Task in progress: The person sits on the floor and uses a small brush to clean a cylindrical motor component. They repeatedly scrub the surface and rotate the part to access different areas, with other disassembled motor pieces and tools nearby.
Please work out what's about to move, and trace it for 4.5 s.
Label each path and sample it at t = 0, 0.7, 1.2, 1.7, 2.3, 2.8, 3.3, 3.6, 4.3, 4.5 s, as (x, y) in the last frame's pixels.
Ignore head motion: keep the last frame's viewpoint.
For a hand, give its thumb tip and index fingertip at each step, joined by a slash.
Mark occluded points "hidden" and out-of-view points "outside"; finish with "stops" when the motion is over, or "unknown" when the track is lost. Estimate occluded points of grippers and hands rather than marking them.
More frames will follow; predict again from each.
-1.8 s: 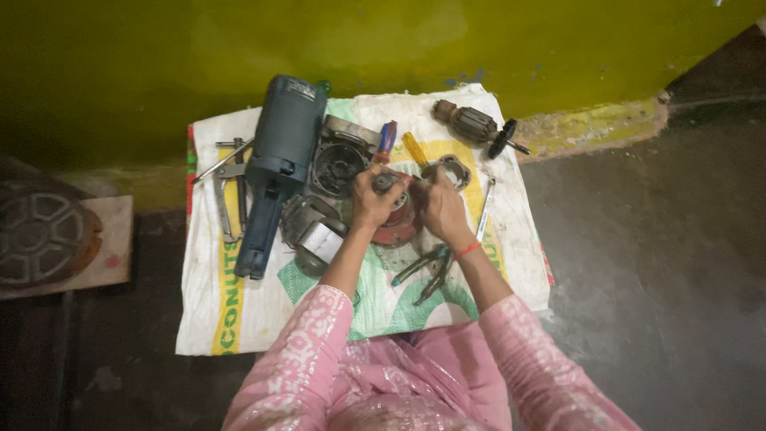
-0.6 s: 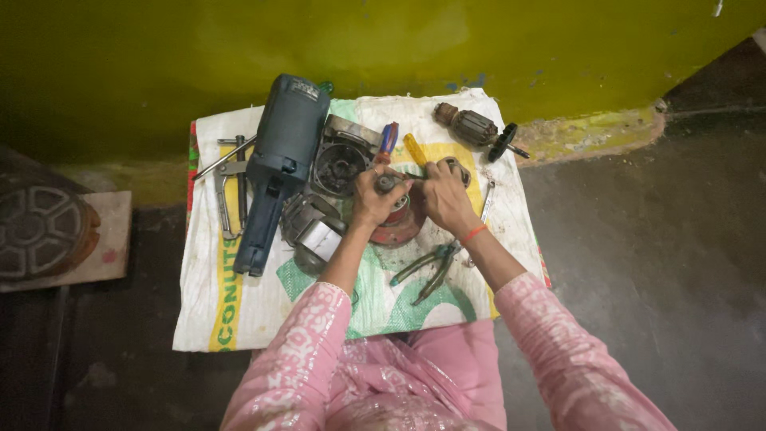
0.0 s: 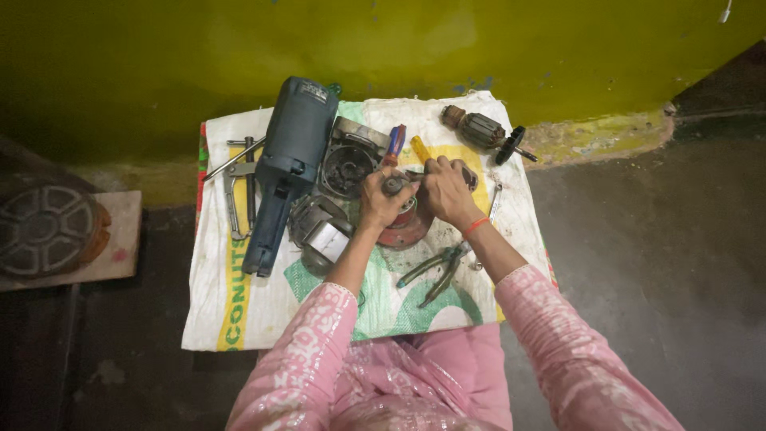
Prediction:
small dark scrubbing brush: (421, 178) (426, 183) (425, 180) (426, 187) (427, 190) (425, 193) (426, 189) (429, 199) (436, 207) (431, 187)
right hand: (423, 188)/(425, 188) (430, 197)/(423, 190) (423, 192)/(418, 181) (422, 194)/(417, 184) (421, 202)/(415, 187) (422, 199)/(418, 194) (426, 196)/(416, 182) (427, 215)/(419, 201) (428, 225)/(424, 207) (426, 203)/(420, 191)

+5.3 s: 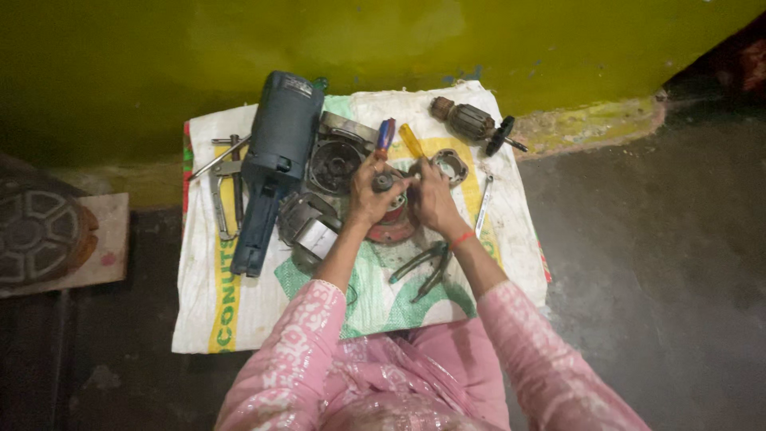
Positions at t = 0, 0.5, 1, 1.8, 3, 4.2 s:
small dark scrubbing brush: (415, 177) (414, 176) (420, 189) (450, 210) (442, 214) (413, 201)
left hand: (410, 183)/(396, 174) (408, 185)/(398, 176) (407, 181)/(396, 174) (406, 177)/(374, 160) (397, 197)/(401, 172) (403, 185)/(390, 171)
right hand: (411, 189)/(405, 177) (411, 194)/(405, 181) (414, 211)/(409, 189) (449, 216)/(447, 197) (444, 216)/(445, 207) (409, 203)/(406, 194)

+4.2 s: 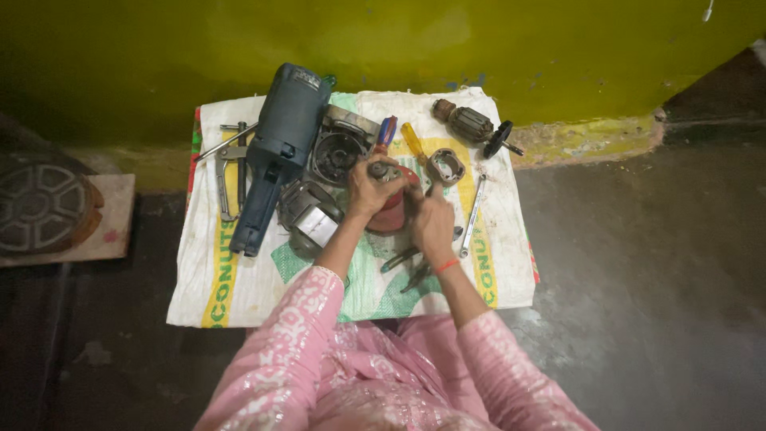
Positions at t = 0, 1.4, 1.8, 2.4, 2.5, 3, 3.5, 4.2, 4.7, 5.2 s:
small dark scrubbing brush: (414, 198) (415, 202) (421, 193) (419, 194) (416, 211) (414, 202) (419, 189) (451, 201) (434, 206) (429, 208)
right hand: (410, 199)/(407, 190) (415, 216)/(410, 195) (419, 204)/(412, 188) (414, 198)/(410, 182) (417, 227)/(411, 202) (416, 210)/(409, 190) (413, 197)/(410, 183) (454, 207)/(450, 193) (418, 199)/(429, 210) (421, 197)/(435, 203)

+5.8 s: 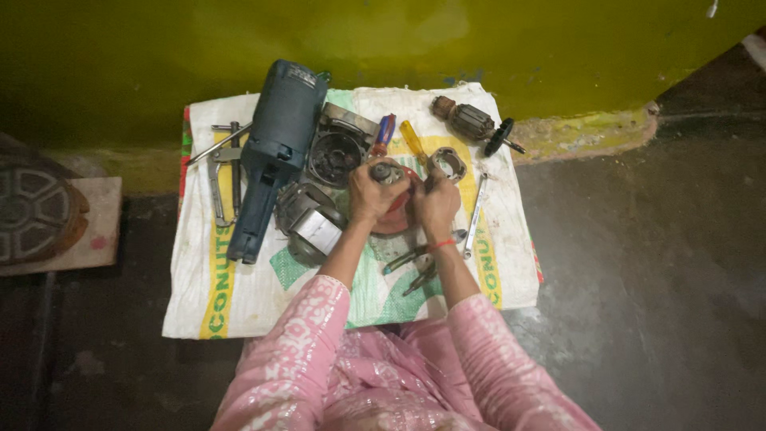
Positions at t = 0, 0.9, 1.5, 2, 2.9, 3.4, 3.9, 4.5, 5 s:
small dark scrubbing brush: (420, 187) (427, 199) (422, 185) (425, 187) (426, 186) (429, 188) (447, 203) (419, 204) (415, 198)
right hand: (416, 178)/(427, 181) (420, 191)/(431, 194) (414, 177)/(428, 173) (418, 177)/(432, 175) (420, 182)/(431, 187) (421, 181)/(432, 189) (433, 194)/(442, 206) (413, 205)/(420, 207) (412, 188)/(420, 193)

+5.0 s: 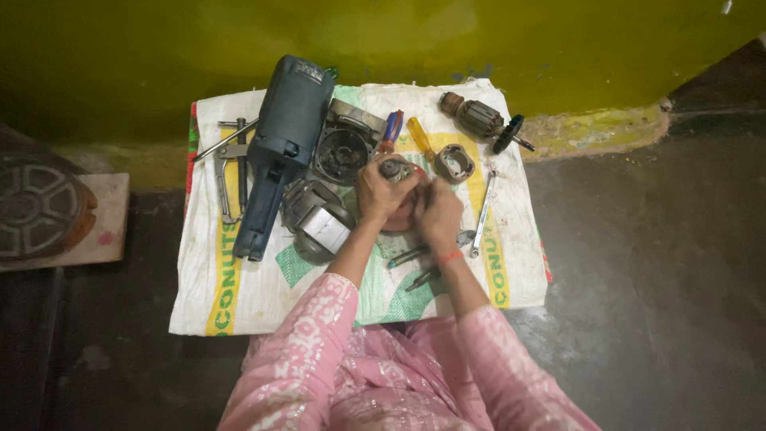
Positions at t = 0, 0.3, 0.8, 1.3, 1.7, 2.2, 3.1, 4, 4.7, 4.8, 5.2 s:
red disc with cylindrical metal spindle: (396, 190) (397, 191) (397, 187) (402, 194) (419, 181) (418, 174) (402, 194) (395, 194) stops
small dark scrubbing brush: (421, 196) (418, 215) (446, 217) (458, 204) (465, 209) (458, 209) (458, 205) (422, 190) (421, 210) (424, 201) (416, 208)
left hand: (417, 172)/(404, 164) (415, 170)/(403, 161) (415, 168)/(401, 163) (432, 196)/(421, 174) (445, 215)/(453, 196) (442, 199)/(460, 181) (420, 185)/(408, 169) (416, 175)/(405, 166) stops
right hand: (419, 187)/(427, 191) (412, 209)/(422, 213) (438, 216)/(444, 209) (464, 203)/(466, 197) (462, 203)/(464, 199) (468, 205)/(469, 199) (463, 209)/(460, 196) (422, 208)/(415, 184) (420, 226)/(416, 193) (419, 210)/(419, 193) (413, 228)/(412, 194)

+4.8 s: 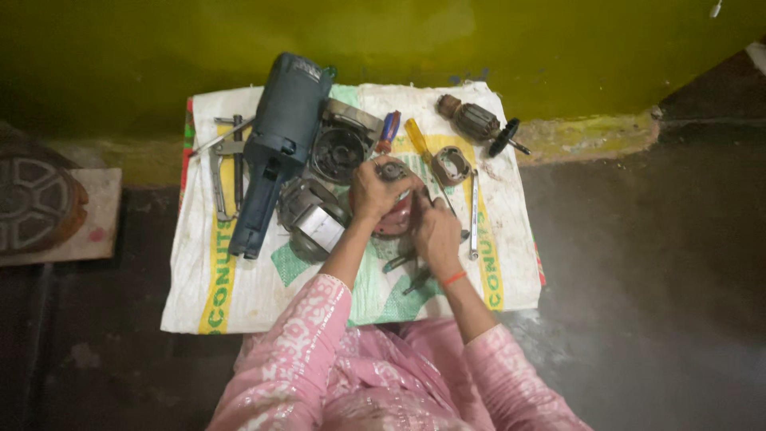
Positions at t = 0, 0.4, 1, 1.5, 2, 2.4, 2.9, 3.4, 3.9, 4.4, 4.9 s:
right hand: (417, 210)/(417, 193) (410, 229)/(410, 194) (416, 209)/(414, 199) (414, 217)/(412, 201) (417, 220)/(414, 201) (415, 217)/(413, 199) (415, 215)/(415, 198) (416, 207)/(417, 191) (414, 198)/(415, 191) (417, 201)/(416, 189) (417, 205)/(423, 205)

